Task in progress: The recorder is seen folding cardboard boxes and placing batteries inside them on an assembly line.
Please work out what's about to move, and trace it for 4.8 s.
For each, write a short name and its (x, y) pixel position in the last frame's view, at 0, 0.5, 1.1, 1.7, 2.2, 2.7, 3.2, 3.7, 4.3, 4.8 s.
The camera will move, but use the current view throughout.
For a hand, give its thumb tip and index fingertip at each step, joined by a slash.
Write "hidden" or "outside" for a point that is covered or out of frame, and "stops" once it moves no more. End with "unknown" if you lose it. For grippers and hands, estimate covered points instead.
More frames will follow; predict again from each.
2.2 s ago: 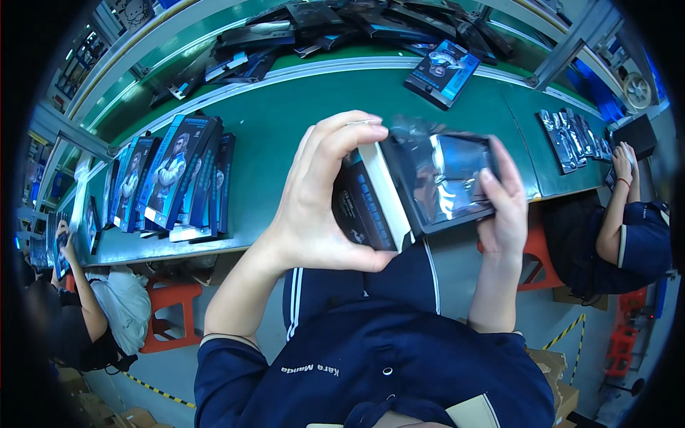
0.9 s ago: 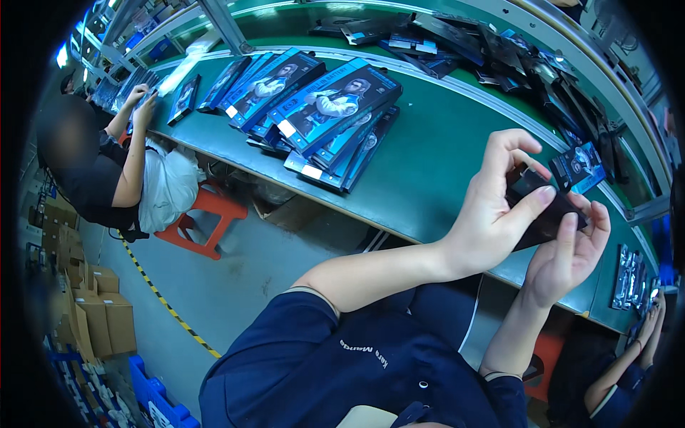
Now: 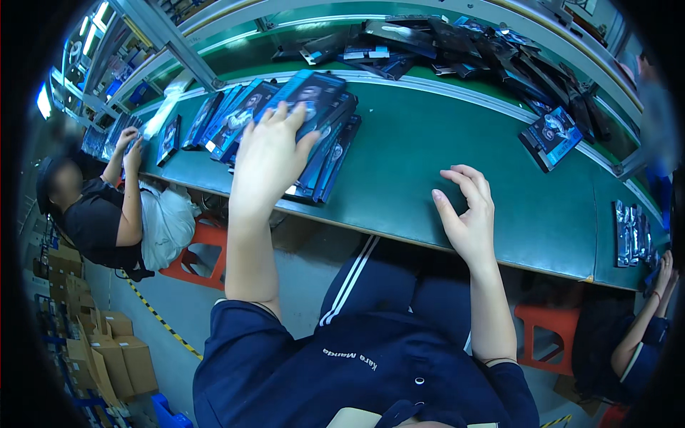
blue and black battery box: (300, 112) (277, 110) stops
blue and black battery box: (550, 138) (538, 152) (461, 219) (514, 232) (486, 242) (485, 234) (503, 198) (507, 185) (498, 187) (375, 151)
black tray with bagged battery: hidden hidden (604, 246) (555, 229) (564, 252) (570, 222) (495, 183) hidden hidden hidden
left hand: (318, 133)/(304, 95) (459, 226)/(465, 173) (454, 225)/(469, 194) (499, 270)/(532, 171) (491, 276)/(544, 171) (507, 266)/(516, 172) (523, 246)/(478, 154) (493, 166)/(476, 143) (482, 246)/(483, 140) (393, 163)/(386, 130)
right hand: (437, 196)/(447, 176) (523, 196)/(531, 177) (607, 264)/(614, 272) (578, 251)/(598, 221) (592, 266)/(639, 206) (601, 217)/(632, 181) (529, 235)/(516, 198) (526, 189)/(540, 171) (489, 141)/(498, 113) (538, 114)/(552, 95)

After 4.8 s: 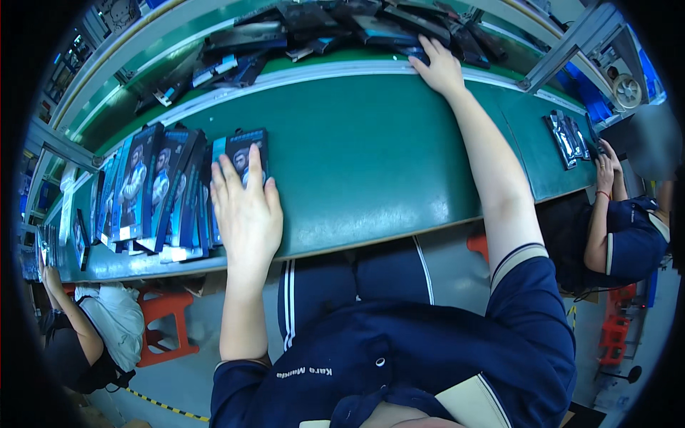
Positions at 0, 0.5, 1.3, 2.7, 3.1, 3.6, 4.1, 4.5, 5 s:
blue and black battery box: hidden (399, 80) (387, 181) (379, 223) (447, 170) (416, 211) (419, 197) (316, 157) (235, 172)
black tray with bagged battery: hidden hidden (550, 152) (511, 179) (449, 135) hidden hidden hidden hidden
blue and black battery box: hidden (431, 64) (431, 64) (431, 64) (431, 64) (431, 64) (431, 64) (428, 61) (426, 190)
left hand: (266, 179)/(246, 148) (408, 156)/(386, 101) (370, 195)/(360, 170) (432, 252)/(446, 131) (469, 208)/(384, 105) (411, 202)/(364, 166) (412, 224)/(378, 142) (331, 202)/(301, 154) (403, 247)/(415, 187)
right hand: (414, 58)/(425, 34) (459, 136)/(450, 130) (561, 167)/(570, 171) (544, 180)/(571, 112) (485, 189)/(487, 162) (441, 203)/(459, 187) (428, 190)/(473, 157) (417, 106)/(434, 71) (515, 134)/(521, 121)

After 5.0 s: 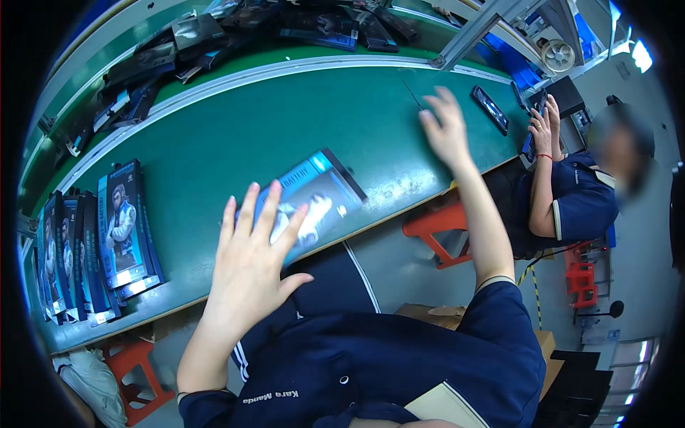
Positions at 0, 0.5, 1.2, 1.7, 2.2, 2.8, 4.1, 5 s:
blue and black battery box: (305, 209) (229, 227) (252, 272) (224, 299) (226, 257) (246, 212) (111, 228) (110, 219)
black tray with bagged battery: (490, 109) (474, 119) (359, 215) (381, 226) (116, 371) hidden hidden hidden
left hand: (301, 272)/(296, 207) (268, 253)/(247, 199) (316, 274)/(249, 169) (324, 290)/(255, 143) (347, 229)/(195, 177) (278, 165)/(242, 156) (187, 203)/(145, 195) (290, 212)/(255, 178)
right hand: (426, 116)/(433, 100) (489, 131)/(493, 132) (414, 179)/(409, 153) (446, 173)/(478, 88) (323, 223)/(304, 161) (345, 143)/(366, 126) (285, 179)/(282, 175) (344, 187)/(342, 180)

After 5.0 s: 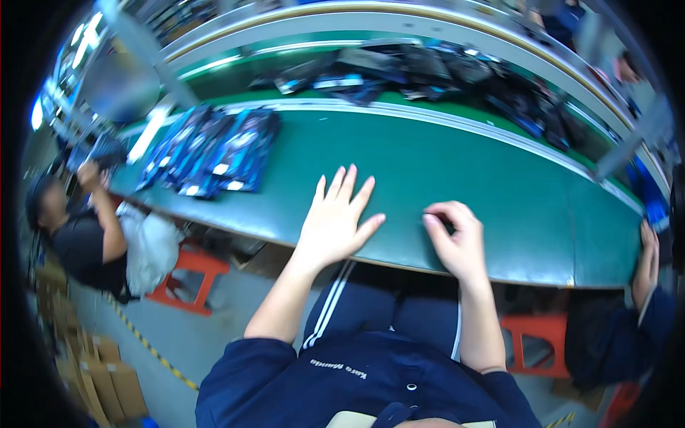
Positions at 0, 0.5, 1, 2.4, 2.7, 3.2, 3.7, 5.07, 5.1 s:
small stack of blue battery boxes: hidden hidden hidden (374, 195) (310, 145) (240, 127) stops
left hand: (379, 217)/(367, 177) (417, 237)/(414, 190) (416, 235)/(403, 182) (402, 209)/(373, 146) (330, 159)/(296, 107) (378, 149)/(360, 128) (406, 153)/(397, 129) (427, 53)/(421, 50) (428, 51)/(423, 48)
right hand: (431, 219)/(433, 213) (431, 207)/(435, 197) (425, 222)/(426, 212) (442, 235)/(438, 219) (451, 234)/(450, 217) (454, 238)/(453, 220) (502, 201)/(506, 186) (484, 80)/(491, 74) (485, 79)/(492, 74)

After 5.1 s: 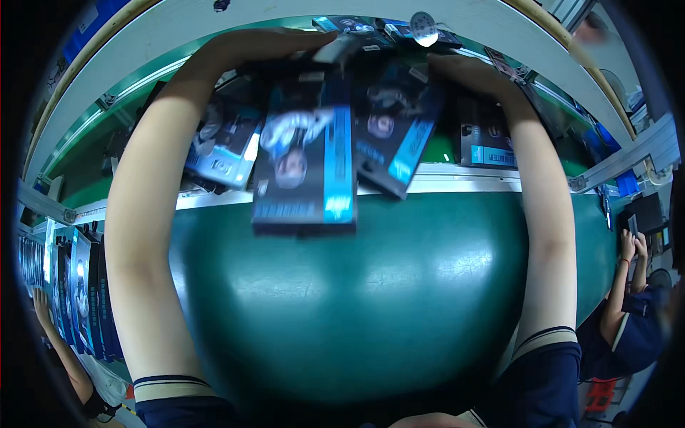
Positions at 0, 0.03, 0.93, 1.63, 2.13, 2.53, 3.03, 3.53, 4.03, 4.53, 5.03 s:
blue and black battery box: (306, 155) (293, 175) (329, 275) (329, 275) (329, 275) (329, 275) (329, 275) (329, 275) (329, 275) (329, 275) hidden
blue and black battery box: (396, 128) (382, 139) (427, 232) (427, 232) (427, 232) (427, 232) (427, 232) (427, 232) (427, 232) (407, 192) (417, 181)
blue and black battery box: hidden hidden hidden hidden hidden (532, 127) (513, 137) (523, 133) (414, 89) (307, 206) (307, 206)
battery box with black printed back: hidden hidden (410, 91) (438, 87) (421, 92) (421, 92) (421, 92) (421, 92) (421, 92) (421, 92) hidden
left hand: (316, 43)/(309, 37) (316, 39)/(311, 34) (336, 72)/(316, 40) (344, 50)/(325, 36) (340, 59)/(321, 38) (336, 61)/(318, 37) (340, 55)/(324, 32) (428, 319)/(475, 240) (399, 286)/(455, 261) (373, 372)/(412, 341) (400, 333)/(426, 295)
right hand: (416, 68)/(422, 55) (417, 66)/(424, 54) (367, 35)/(390, 42) (494, 44)/(492, 48) (537, 111)/(538, 104) (532, 112)/(533, 114) (525, 127)/(522, 115) (542, 119)/(537, 114) (495, 95)/(477, 85) (421, 292)/(393, 219) (417, 273)/(408, 213)

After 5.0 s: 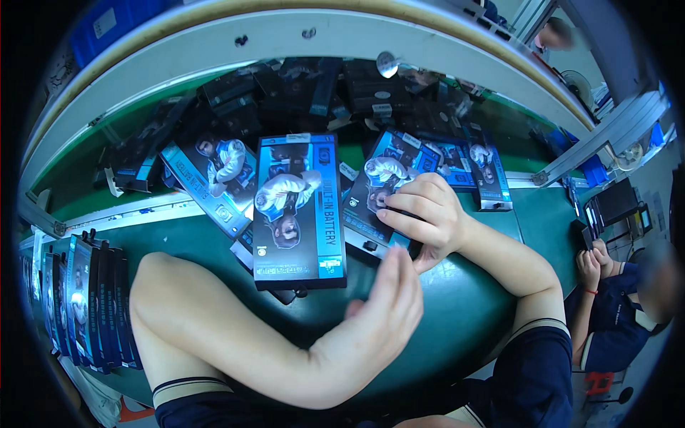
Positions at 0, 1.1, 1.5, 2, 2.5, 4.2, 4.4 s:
blue and black battery box: (391, 187) (413, 216) stops
left hand: (383, 316)/(403, 281) (466, 402)/(492, 385) (462, 388)/(500, 357) (464, 380)/(491, 363) (467, 392)/(490, 379) (405, 387)/(410, 384) (225, 324)/(213, 307)
right hand: (394, 265)/(384, 213) (226, 349)/(258, 342) (225, 339)/(261, 334) (225, 336)/(263, 331) (226, 340)/(262, 333) (248, 330)/(242, 312) (307, 272)/(291, 231)

